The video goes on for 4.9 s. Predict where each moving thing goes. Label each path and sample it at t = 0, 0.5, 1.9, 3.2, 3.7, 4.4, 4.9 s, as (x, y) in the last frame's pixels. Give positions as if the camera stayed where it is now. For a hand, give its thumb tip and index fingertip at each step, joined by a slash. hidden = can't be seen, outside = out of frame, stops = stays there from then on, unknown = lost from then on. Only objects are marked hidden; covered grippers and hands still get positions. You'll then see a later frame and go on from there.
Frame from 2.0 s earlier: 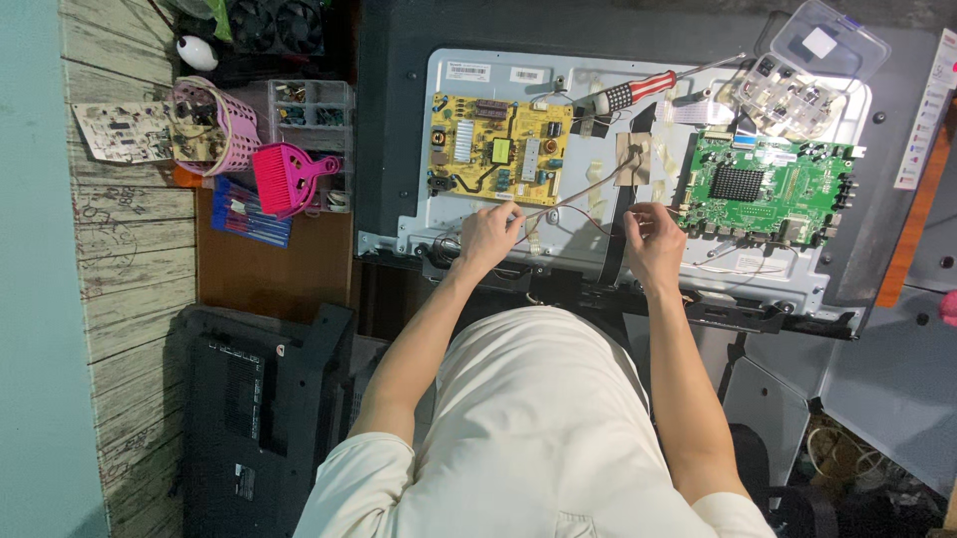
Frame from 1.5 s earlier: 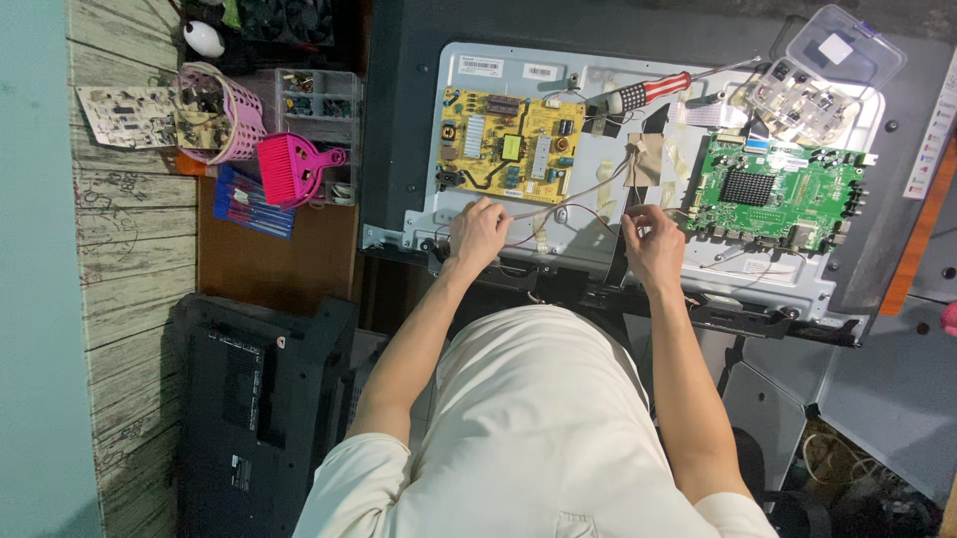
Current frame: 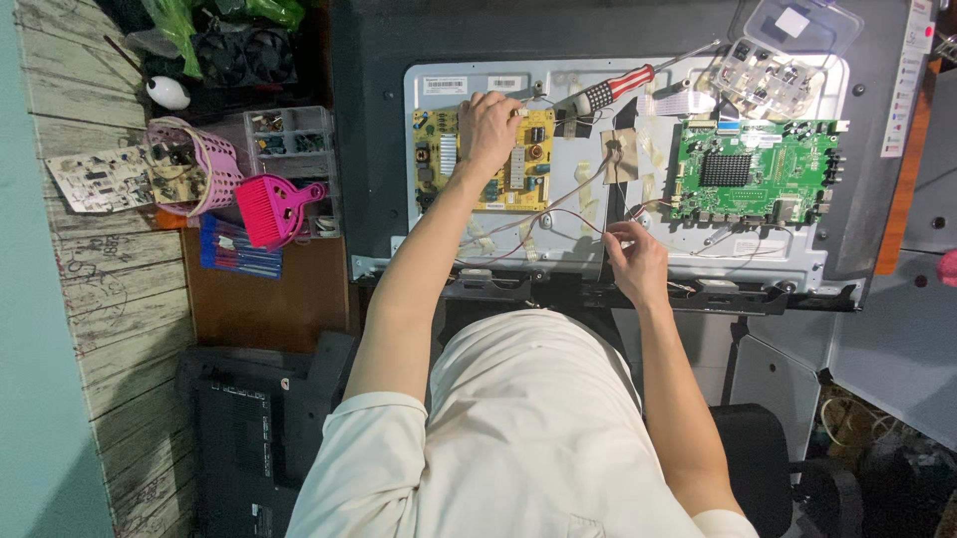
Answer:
right hand: (607, 234)/(607, 235) (607, 231)/(606, 234) (525, 218)/(536, 183) (534, 219)/(539, 184) (536, 216)/(538, 183) (563, 205)/(564, 168) (600, 192)/(601, 186)

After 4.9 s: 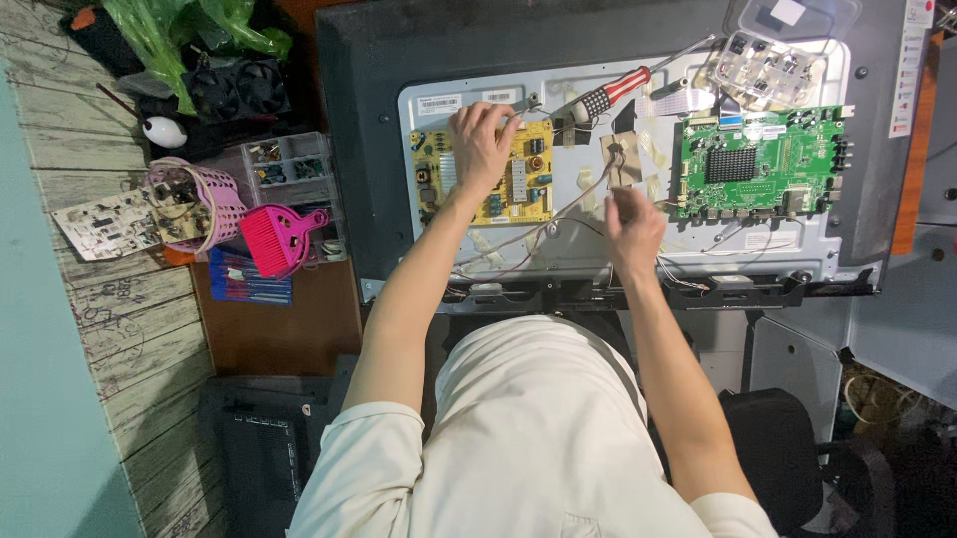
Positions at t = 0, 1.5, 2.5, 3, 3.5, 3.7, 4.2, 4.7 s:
thin brownish wire with small white plug: (583, 194) (583, 181) (578, 203) (579, 215) (560, 216) (558, 212) (559, 207) (559, 204)
left hand: (519, 116)/(509, 118) (573, 185)/(573, 187) (567, 208)/(567, 207) (564, 213)/(565, 210) (537, 217)/(535, 209) (531, 218)/(530, 209) (541, 207)/(541, 186) (547, 209)/(549, 188)
right hand: (608, 197)/(607, 192) (596, 184)/(591, 179) (571, 213)/(581, 201) (571, 220)/(576, 217) (575, 207)/(578, 204) (568, 202)/(570, 198) (559, 201)/(557, 196) (562, 201)/(562, 197)

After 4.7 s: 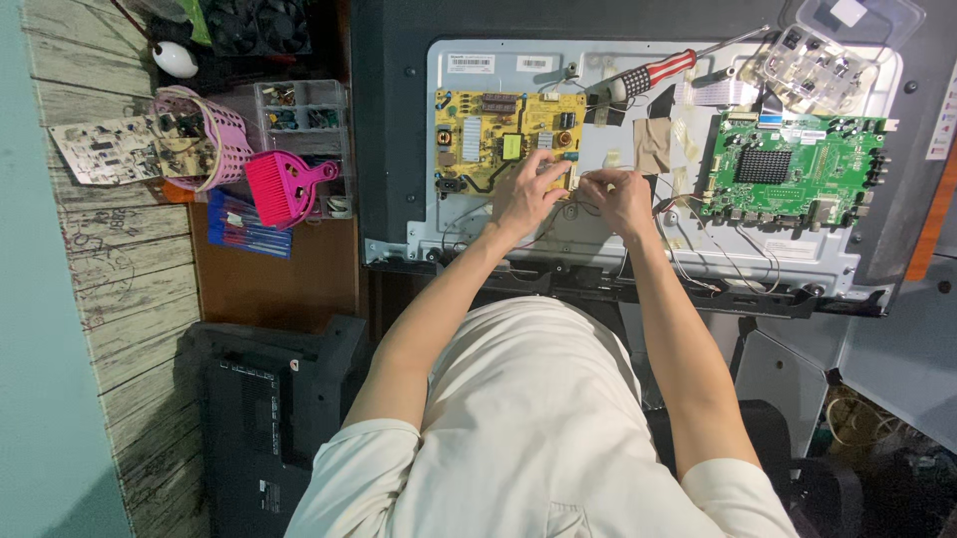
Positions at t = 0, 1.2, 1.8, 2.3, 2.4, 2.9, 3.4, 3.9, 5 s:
thin brownish wire with small white plug: (580, 185) (579, 185) (595, 188) (620, 220) (631, 227) (653, 182) stops
left hand: (566, 189)/(572, 167) (568, 190)/(575, 167) (577, 199)/(589, 184) (616, 217)/(617, 199) (629, 230)/(629, 213) (705, 309)/(708, 289) (759, 354)/(793, 345) (847, 429)/(874, 429) outside
right hand: (583, 182)/(583, 178) (582, 183)/(582, 178) (599, 196)/(605, 182) (635, 237)/(640, 225) (643, 250)/(646, 240) (701, 320)/(702, 310) (785, 382)/(785, 373) (847, 439)/(847, 433) outside

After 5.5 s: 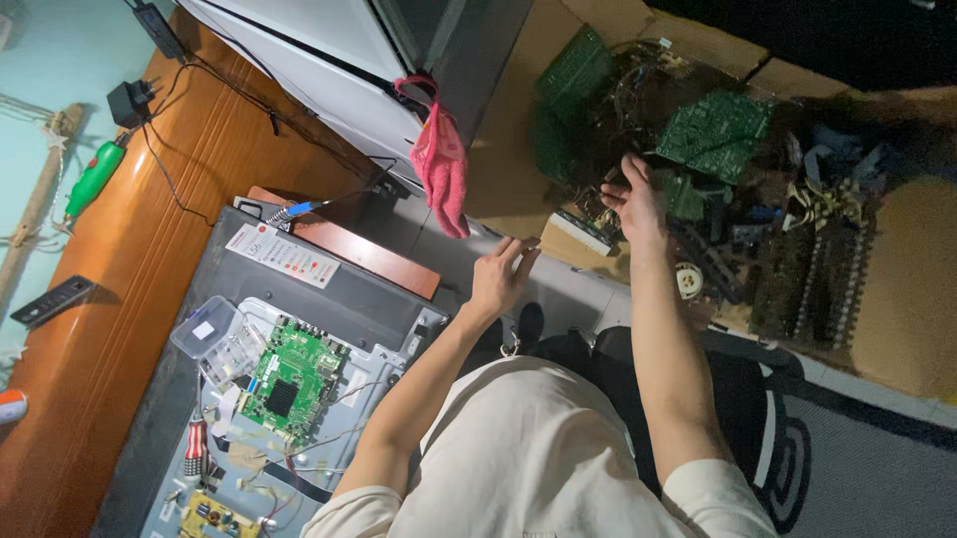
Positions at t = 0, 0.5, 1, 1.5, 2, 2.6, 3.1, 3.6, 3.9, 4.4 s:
black cable with white connectors: hidden hidden (671, 187) (616, 215) (480, 282) (318, 516) outside (280, 532) (272, 511) (224, 515)
left hand: (539, 252)/(536, 246) (554, 232)/(551, 226) (574, 225)/(575, 220) (544, 254)/(536, 228) (450, 339)/(453, 329) (340, 537)/(337, 537) outside (270, 526)/(276, 527) (249, 515)/(251, 508) outside/(206, 525)
right hand: (624, 157)/(626, 153) (646, 140)/(644, 124) (686, 187)/(680, 167) (681, 232)/(667, 230) (515, 290)/(512, 283) (297, 474)/(303, 492) (263, 536)/outside (283, 531)/(310, 527) (270, 503)/(290, 504) (244, 501)/(254, 509)

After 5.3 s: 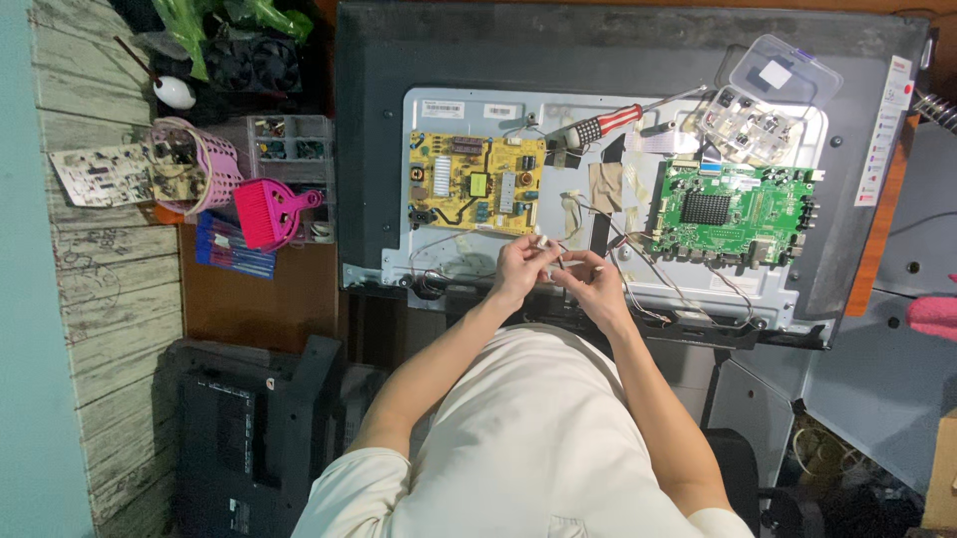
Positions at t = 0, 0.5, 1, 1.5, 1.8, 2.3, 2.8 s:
black cable with white connectors: (565, 262) (561, 270) (582, 215) (576, 225) (571, 244) (570, 261) (574, 262)
left hand: (560, 245)/(555, 243) (524, 198)/(518, 202) (512, 190)/(505, 191) (560, 220)/(556, 218) (577, 225)/(575, 205) (565, 238)/(569, 213) (567, 237)/(561, 220)
right hand: (552, 275)/(560, 262) (611, 255)/(609, 247) (675, 231)/(676, 231) (647, 235)/(647, 233) (628, 245)/(628, 239) (638, 242)/(641, 230) (637, 244)/(631, 239)

